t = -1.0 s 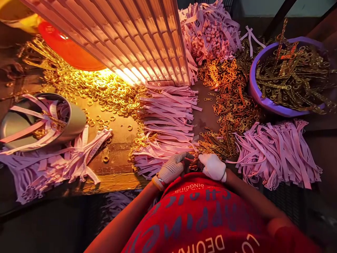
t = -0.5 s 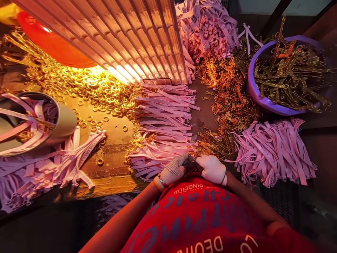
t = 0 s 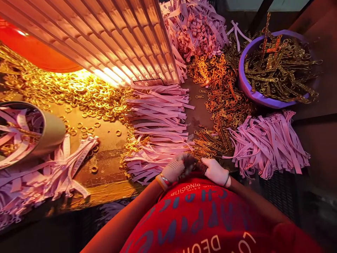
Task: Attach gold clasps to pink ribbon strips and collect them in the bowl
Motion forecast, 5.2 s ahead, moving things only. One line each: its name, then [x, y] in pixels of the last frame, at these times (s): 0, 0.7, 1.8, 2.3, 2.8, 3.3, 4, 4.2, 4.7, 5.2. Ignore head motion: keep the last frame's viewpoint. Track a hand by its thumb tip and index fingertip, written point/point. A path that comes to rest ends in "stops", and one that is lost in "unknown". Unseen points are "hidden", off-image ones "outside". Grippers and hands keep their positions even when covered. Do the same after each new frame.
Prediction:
pink ribbon strip: hidden [163, 141] [157, 145] [162, 148] [166, 155] hidden hidden hidden hidden hidden
gold clasp: [197, 162] [188, 143] [179, 151] [178, 157] [201, 151] hidden hidden hidden hidden hidden
gold clasp: hidden hidden hidden hidden hidden hidden [185, 150] [185, 154] [189, 156] [191, 139]
left hand: [194, 157]/[192, 162] [174, 144]/[179, 140] [179, 156]/[178, 163] [178, 162]/[178, 167] [145, 157]/[145, 155] [179, 160]/[183, 156] [183, 155]/[181, 161] [185, 158]/[181, 161] [189, 155]/[184, 161] [179, 136]/[176, 141]
right hand: [197, 163]/[199, 168] [195, 151]/[192, 149] [186, 156]/[182, 152] [184, 164]/[183, 161] [205, 152]/[205, 148] [229, 137]/[228, 133] [185, 160]/[181, 153] [188, 162]/[184, 158] [194, 164]/[192, 161] [191, 141]/[190, 142]

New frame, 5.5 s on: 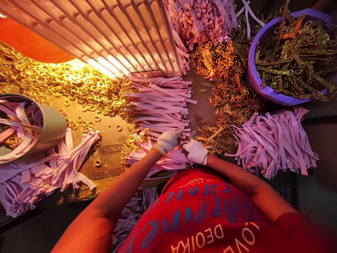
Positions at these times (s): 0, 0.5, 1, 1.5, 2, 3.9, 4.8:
pink ribbon strip: [161, 135] [163, 136] [161, 140] [167, 143] [169, 146] hidden hidden
gold clasp: [184, 145] [188, 142] [179, 144] [179, 149] [182, 155] hidden hidden
gold clasp: hidden hidden hidden hidden hidden [190, 155] [202, 144]
left hand: [177, 139]/[180, 137] [182, 138]/[182, 137] [176, 144]/[174, 147] [182, 156]/[177, 160] [184, 160]/[182, 164] unknown
right hand: [185, 152]/[185, 151] [191, 148]/[187, 144] [186, 150]/[183, 147] [185, 154]/[183, 151] [186, 160]/[186, 154] [195, 163]/[193, 158] [202, 149]/[198, 146]

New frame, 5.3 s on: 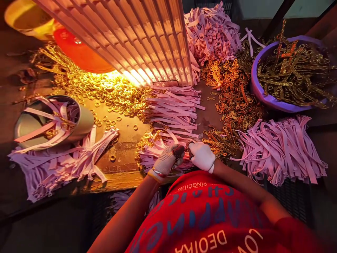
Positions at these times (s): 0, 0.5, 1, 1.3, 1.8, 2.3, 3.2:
pink ribbon strip: [173, 137] [171, 144] [174, 143] [173, 142] [177, 141] [178, 147] hidden
gold clasp: [187, 145] [187, 153] [190, 156] [194, 153] [191, 153] hidden hidden
left hand: [184, 147]/[181, 154] [188, 160]/[186, 164] [185, 163]/[190, 162] [193, 157]/[190, 162] [192, 158]/[191, 160] [162, 148]/[163, 146] [190, 149]/[192, 155]
right hand: [192, 154]/[190, 150] [193, 162]/[189, 154] [194, 164]/[193, 158] [200, 160]/[197, 155] [196, 159]/[194, 156] [218, 140]/[218, 138] [222, 140]/[217, 134]

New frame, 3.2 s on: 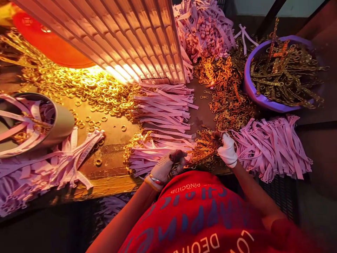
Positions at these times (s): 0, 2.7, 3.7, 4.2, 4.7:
pink ribbon strip: hidden [164, 133] [167, 143] [166, 144] [167, 156]
gold clasp: [216, 138] [213, 135] [182, 155] [181, 157] [192, 155]
left hand: [183, 150]/[185, 156] [190, 137]/[191, 136] [181, 166]/[180, 165] [179, 165]/[180, 166] [144, 155]/[144, 152]
right hand: [216, 140]/[211, 134] [209, 141]/[205, 135] [189, 160]/[185, 156] [185, 165]/[185, 158] [193, 160]/[196, 156]

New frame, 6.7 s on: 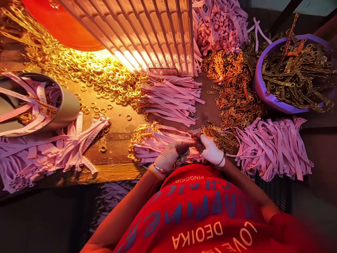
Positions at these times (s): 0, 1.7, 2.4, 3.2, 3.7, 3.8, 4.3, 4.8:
pink ribbon strip: hidden [169, 127] [176, 130] [179, 138] [174, 135] hidden hidden hidden
gold clasp: [195, 141] [204, 132] [193, 138] [191, 141] hidden hidden hidden hidden
gold clasp: hidden hidden hidden hidden hidden [202, 131] [203, 132] [196, 144]
left hand: [191, 145]/[191, 151] [193, 126]/[194, 123] [193, 142]/[190, 146] [173, 139]/[172, 142] [178, 138]/[184, 143] [182, 134]/[191, 142] [191, 146]/[191, 146] [196, 147]/[191, 149]
right hand: [194, 144]/[191, 138] [203, 139]/[200, 133] [197, 142]/[194, 138] [191, 147]/[194, 143] [210, 136]/[210, 136] [205, 135]/[205, 135] [203, 137]/[199, 134] [195, 151]/[191, 145]

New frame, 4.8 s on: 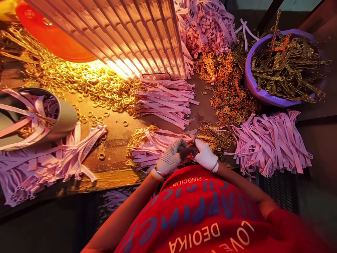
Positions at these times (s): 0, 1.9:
left hand: [191, 147]/[187, 149] [186, 128]/[185, 132]

